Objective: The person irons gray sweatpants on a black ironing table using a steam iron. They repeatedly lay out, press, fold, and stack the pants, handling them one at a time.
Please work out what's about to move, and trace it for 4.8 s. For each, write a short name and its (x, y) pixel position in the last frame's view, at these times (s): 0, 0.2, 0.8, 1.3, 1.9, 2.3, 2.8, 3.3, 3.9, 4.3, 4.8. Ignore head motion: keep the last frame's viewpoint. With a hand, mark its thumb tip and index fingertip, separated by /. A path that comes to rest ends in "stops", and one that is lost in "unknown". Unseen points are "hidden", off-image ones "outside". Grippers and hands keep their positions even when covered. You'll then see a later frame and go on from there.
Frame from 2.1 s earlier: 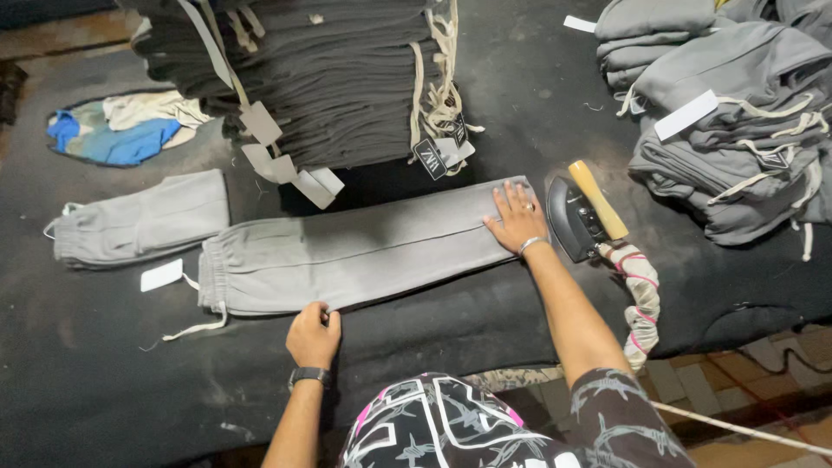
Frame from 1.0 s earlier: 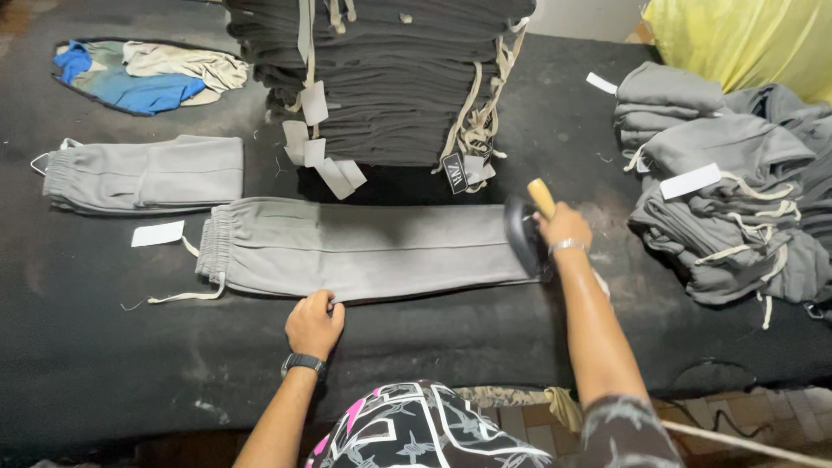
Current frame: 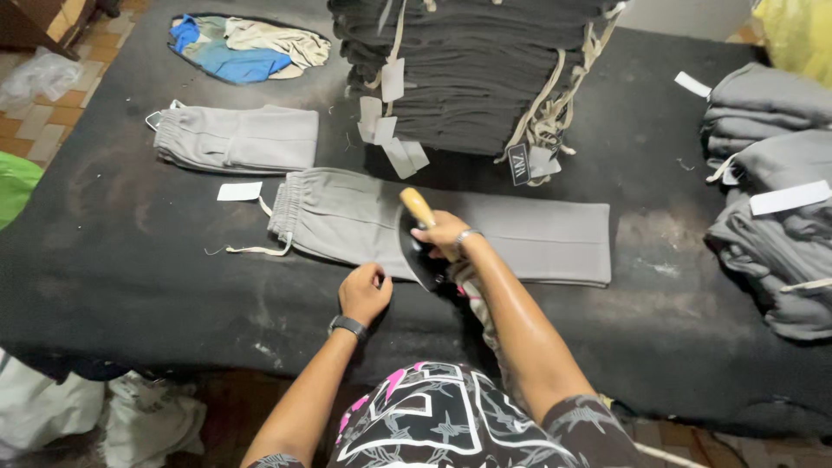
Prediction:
steam iron with wooden handle: (421, 239) (396, 241) (397, 215) (330, 243) (622, 259) (654, 256) stops
gray sweatpants: (449, 227) (449, 236) (429, 240) (429, 236) (450, 236) (474, 255) (479, 215) (461, 232) (443, 240) stops
left hand: (387, 277)/(380, 277) (322, 247)/(314, 245) (281, 252)/(275, 255) (278, 255)/(273, 258) (309, 233)/(303, 219) (365, 205)/(364, 201) (318, 223)/(311, 204) (278, 255)/(274, 244) (258, 228)/(251, 231) (268, 240)/(247, 231) (431, 266)/(422, 235)
right hand: (412, 234)/(421, 230) (395, 237)/(405, 231) (395, 216)/(401, 201) (341, 246)/(336, 234) (643, 252)/(658, 247) (621, 233)/(620, 210) (627, 221)/(629, 214) (612, 288)/(622, 278) (591, 280)/(601, 283) (596, 281)/(608, 284) (561, 252)/(576, 238)

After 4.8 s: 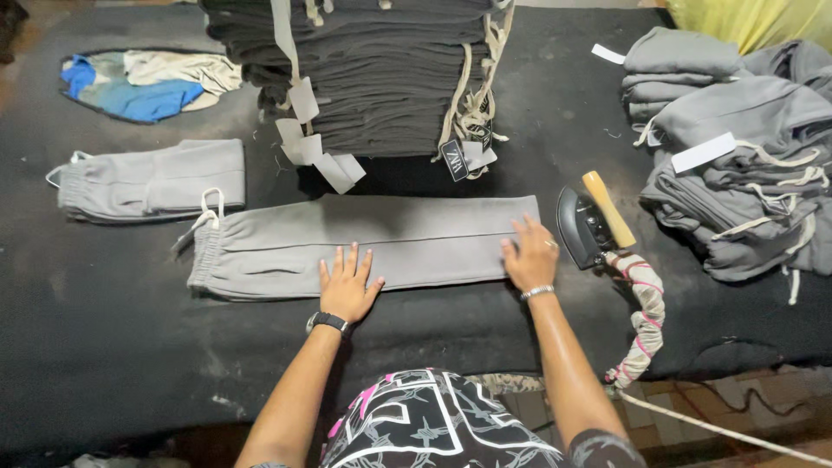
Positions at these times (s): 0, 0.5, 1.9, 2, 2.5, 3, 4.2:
steam iron with wooden handle: (589, 224) (617, 222) (248, 280) (260, 273) (552, 254) (607, 233) (607, 233)
gray sweatpants: (368, 244) (368, 244) (368, 244) (368, 244) (368, 244) (413, 253) (320, 256)
left hand: (382, 280)/(369, 251) (297, 293)/(286, 278) (248, 311)/(209, 303) (235, 316)/(195, 309) (232, 296)/(217, 290) (276, 296)/(277, 288) (278, 285)/(262, 284)
right hand: (507, 243)/(519, 227) (618, 227)/(641, 230) (249, 280)/(271, 268) (260, 273)/(278, 260) (556, 274)/(571, 232) (550, 253)/(574, 257) (367, 250)/(372, 216)

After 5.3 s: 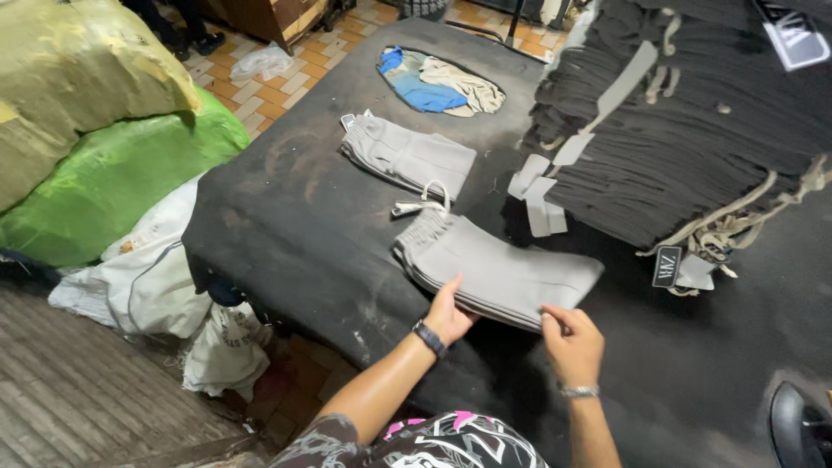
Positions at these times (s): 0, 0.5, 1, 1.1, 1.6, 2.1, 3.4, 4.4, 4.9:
gray sweatpants: (497, 270) (407, 182) (412, 138) stops
gray sweatpants: hidden hidden hidden hidden hidden hidden (687, 354) (583, 406) (573, 325)
left hand: (459, 279)/(473, 278) (370, 160)/(340, 147) (373, 165)/(357, 171) (374, 167)/(358, 171) (550, 334)/(555, 303) (542, 344)/(541, 334) (533, 302)/(538, 290) (594, 338)/(587, 332) (469, 269)/(480, 264)
right hand: (547, 316)/(547, 306) (468, 238)/(469, 231) (488, 294)/(501, 270) (505, 334)/(517, 315) (512, 347)/(518, 330) (759, 415)/(765, 411) (660, 427)/(664, 423) outside/(579, 466) outside

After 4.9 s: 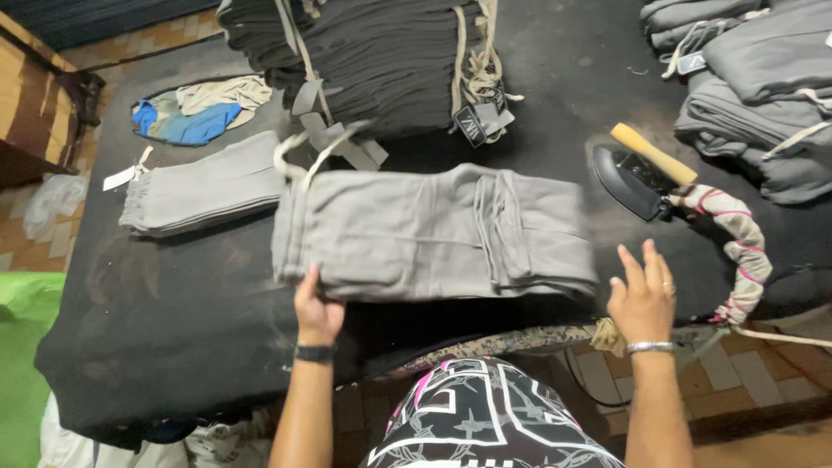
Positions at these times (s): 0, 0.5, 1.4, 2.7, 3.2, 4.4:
steam iron with wooden handle: (641, 174) (641, 174) (641, 174) (641, 174) (641, 174) (669, 146)
gray sweatpants: (429, 237) (417, 247) (374, 228) (456, 241) (356, 144) (414, 222)
left hand: (313, 266)/(322, 253) (309, 284)/(319, 262) (263, 260)/(255, 260) (283, 255)/(268, 253) (238, 249)/(233, 245) (390, 278)/(384, 280)
right hand: (610, 282)/(619, 252) (483, 262)/(493, 252) (563, 218)/(574, 216) (636, 170)/(647, 168) (588, 134)/(587, 126) (669, 147)/(693, 142)

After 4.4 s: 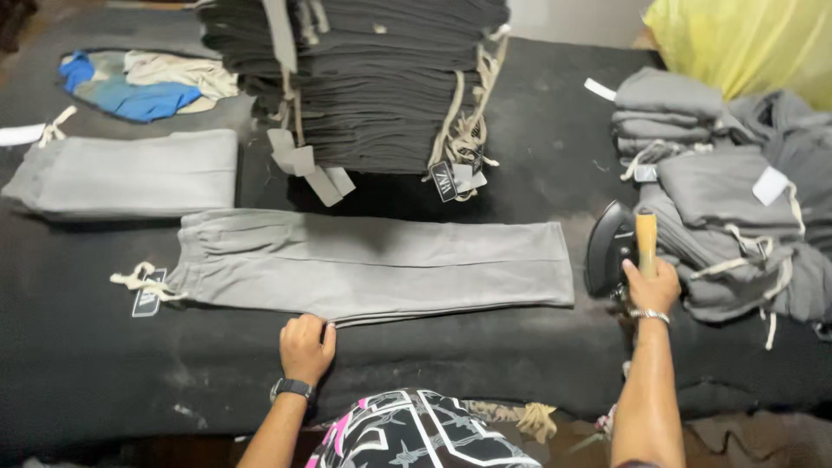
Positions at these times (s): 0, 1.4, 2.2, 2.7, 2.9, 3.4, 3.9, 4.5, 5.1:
steam iron with wooden handle: (620, 250) (463, 247) (365, 310) (377, 254) (367, 255) (279, 271) (207, 285) (584, 250) (616, 239)
gray sweatpants: (370, 266) (371, 258) (379, 261) (415, 267) (419, 265) (411, 275) (411, 271) (377, 271) (391, 273)
left hand: (332, 322)/(324, 323) (324, 320)/(320, 317) (317, 323)/(313, 325) (201, 288)/(167, 276) (203, 298)/(183, 286) (168, 286)/(147, 311) (168, 285)/(153, 303) (158, 275)/(158, 283) (262, 255)/(265, 235)
right hand: (621, 252)/(641, 252) (476, 244)/(482, 234) (387, 308)/(392, 294) (384, 262)/(404, 249) (375, 253)/(395, 246) (299, 264)/(314, 253) (236, 282)/(237, 272) (587, 255)/(607, 252) (542, 238)/(544, 233)

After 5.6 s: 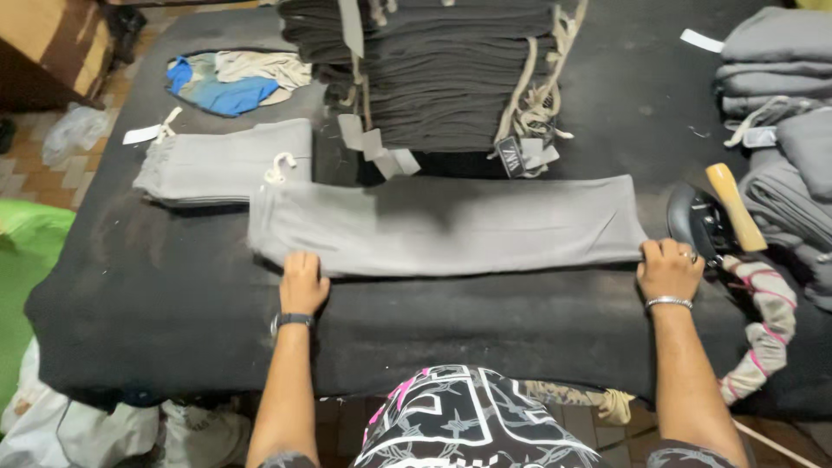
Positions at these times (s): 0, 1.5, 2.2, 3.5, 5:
steam iron with wooden handle: (711, 221) (694, 235) (620, 210) (424, 217) (668, 242)
gray sweatpants: (449, 227) (434, 243) (437, 245) (475, 246) (431, 243)
left hand: (319, 274)/(313, 265) (424, 271)/(412, 240) (289, 258)/(262, 253) (276, 267)/(269, 256) (262, 263)/(255, 262)
right hand: (644, 260)/(645, 252) (701, 236)/(724, 225) (619, 205)/(646, 198) (425, 203)/(444, 206) (669, 242)/(709, 237)

